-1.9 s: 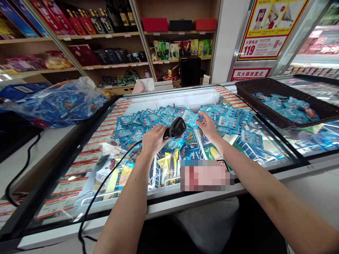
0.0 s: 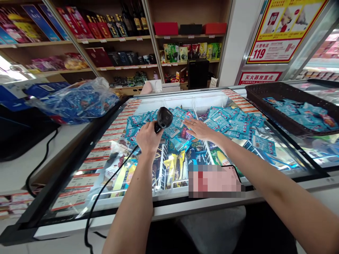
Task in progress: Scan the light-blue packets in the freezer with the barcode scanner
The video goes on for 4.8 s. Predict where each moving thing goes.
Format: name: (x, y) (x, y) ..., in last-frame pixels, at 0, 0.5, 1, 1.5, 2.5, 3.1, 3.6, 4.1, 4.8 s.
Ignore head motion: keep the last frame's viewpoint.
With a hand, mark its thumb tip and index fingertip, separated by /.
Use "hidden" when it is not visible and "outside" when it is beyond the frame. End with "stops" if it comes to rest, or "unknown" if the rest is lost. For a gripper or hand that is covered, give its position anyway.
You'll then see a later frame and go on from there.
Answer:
black corded barcode scanner: (163, 119) (166, 120) (173, 124) (185, 129) (189, 130) (179, 125) (173, 123) (169, 120) (176, 125)
light-blue packet: hidden (190, 128) (194, 126) (207, 117) (207, 118) (213, 121) hidden hidden hidden
left hand: (162, 128)/(158, 124) (164, 129)/(160, 124) (170, 132)/(167, 126) (179, 136)/(179, 129) (182, 137)/(182, 130) (175, 133)/(172, 126) (170, 132)/(166, 126) (166, 130)/(162, 124) (172, 133)/(169, 127)
right hand: (187, 132)/(182, 124) (193, 131)/(189, 128) (194, 131)/(196, 119) (212, 120)/(213, 117) (213, 120)/(214, 117) (210, 124)/(210, 118) (214, 125)/(210, 123) (198, 126)/(195, 119) (195, 126)/(194, 121)

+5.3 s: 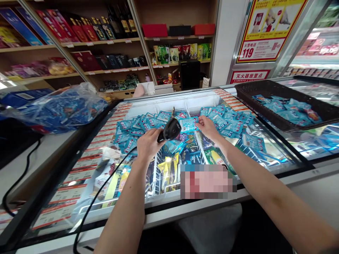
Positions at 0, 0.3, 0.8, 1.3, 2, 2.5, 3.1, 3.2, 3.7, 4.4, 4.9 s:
black corded barcode scanner: (171, 131) (175, 132) (177, 133) (174, 131) (160, 125) (158, 124) (157, 124) (158, 124) (164, 129) (175, 132) (178, 133)
light-blue packet: (189, 124) (193, 120) (194, 120) (197, 119) (203, 119) hidden hidden hidden hidden hidden hidden
light-blue packet: hidden hidden hidden hidden hidden hidden (175, 133) (179, 132) (182, 134) (196, 120) (196, 120)
left hand: (165, 138)/(164, 132) (169, 140)/(168, 133) (170, 141)/(169, 134) (168, 139)/(166, 132) (158, 134)/(153, 128) (156, 133)/(151, 128) (155, 133)/(150, 128) (155, 134)/(151, 129) (161, 137)/(158, 130) (169, 140)/(168, 133) (172, 141)/(171, 134)
right hand: (195, 124)/(197, 121) (200, 121)/(200, 120) (200, 121)/(202, 120) (204, 119)/(206, 112) (201, 125)/(202, 124) (195, 127)/(192, 122) (183, 141)/(180, 138) (186, 138)/(185, 138) (184, 135)/(185, 131) (199, 121)/(203, 117) (199, 121)/(203, 118)

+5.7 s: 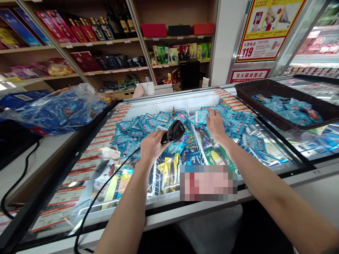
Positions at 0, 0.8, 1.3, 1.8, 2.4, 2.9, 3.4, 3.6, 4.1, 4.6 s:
black corded barcode scanner: (174, 132) (172, 132) (174, 133) (145, 134) (126, 138) (130, 138) (150, 136) (159, 133) (173, 128) (177, 131)
light-blue packet: hidden hidden hidden hidden hidden hidden (167, 121) (176, 120) (190, 122) (199, 117)
left hand: (168, 140)/(167, 133) (166, 140)/(166, 134) (167, 141)/(167, 134) (140, 145)/(137, 137) (123, 148)/(119, 142) (126, 148)/(122, 142) (145, 145)/(142, 138) (153, 142)/(151, 134) (167, 136)/(166, 131) (171, 139)/(170, 132)
right hand: (209, 118)/(208, 110) (203, 124)/(199, 122) (199, 126)/(195, 127) (194, 129)/(192, 130) (152, 127)/(153, 115) (140, 133)/(140, 123) (163, 131)/(164, 124) (180, 120)/(177, 114) (190, 121)/(194, 115) (204, 117)/(206, 115)

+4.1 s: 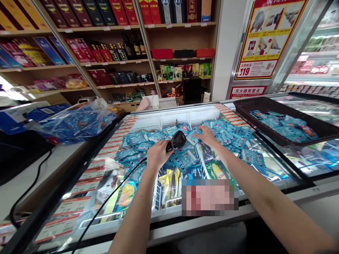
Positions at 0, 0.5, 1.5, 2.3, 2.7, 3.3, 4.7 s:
black corded barcode scanner: (177, 141) (181, 144) (184, 146) (178, 144) (175, 142) (173, 141) (182, 146)
light-blue packet: (193, 136) (202, 132) (201, 134) (208, 134) (208, 135) (208, 135) hidden
light-blue packet: hidden hidden (187, 159) (187, 159) (187, 159) (187, 159) (203, 131)
left hand: (172, 149)/(171, 144) (175, 151)/(174, 145) (178, 153)/(177, 147) (172, 151)/(171, 145) (170, 151)/(169, 144) (168, 150)/(167, 144) (176, 153)/(175, 146)
right hand: (193, 134)/(197, 129) (206, 131)/(208, 130) (206, 132)/(206, 130) (213, 132)/(213, 128) (214, 133)/(212, 132) (191, 166)/(184, 155) (204, 134)/(209, 125)

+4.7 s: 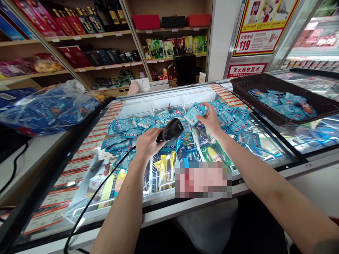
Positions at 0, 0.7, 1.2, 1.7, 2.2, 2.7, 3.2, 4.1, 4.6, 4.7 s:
light-blue packet: (195, 114) (190, 117) (189, 117) (210, 107) (209, 113) (209, 113) hidden hidden hidden hidden
light-blue packet: hidden hidden hidden hidden hidden (185, 134) (197, 122) (192, 116) stops
right hand: (196, 116)/(201, 106) (192, 119)/(195, 116) (192, 119)/(195, 115) (213, 108)/(219, 100) (191, 131)/(184, 130) (186, 139)/(184, 129) (193, 120)/(199, 115) (196, 119)/(198, 111) stops

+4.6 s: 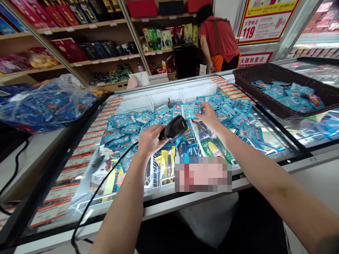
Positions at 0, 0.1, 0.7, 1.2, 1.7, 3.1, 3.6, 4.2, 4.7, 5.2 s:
black corded barcode scanner: (175, 128) (174, 128) (162, 121) (157, 119) (159, 123) (170, 129) (171, 129) (166, 125) (162, 124) (162, 124)
light-blue packet: (191, 110) (191, 110) (215, 101) (215, 103) (215, 103) (215, 103) (215, 103) hidden hidden hidden
light-blue packet: hidden hidden hidden hidden (180, 128) (185, 113) (185, 113) (214, 104) (213, 105) (215, 112)
left hand: (167, 137)/(167, 128) (167, 136)/(167, 128) (159, 131)/(155, 124) (156, 130)/(150, 124) (156, 133)/(151, 127) (163, 136)/(163, 129) (164, 137)/(163, 129) (161, 134)/(158, 127) (157, 133)/(154, 126) (158, 134)/(154, 127)
right hand: (193, 113)/(196, 105) (194, 112)/(197, 104) (219, 100)/(220, 97) (182, 133)/(177, 130) (182, 133)/(178, 122) (190, 114)/(194, 108) (191, 113)/(194, 107) (223, 99)/(223, 94) (208, 107)/(208, 103) (185, 128)/(184, 126)

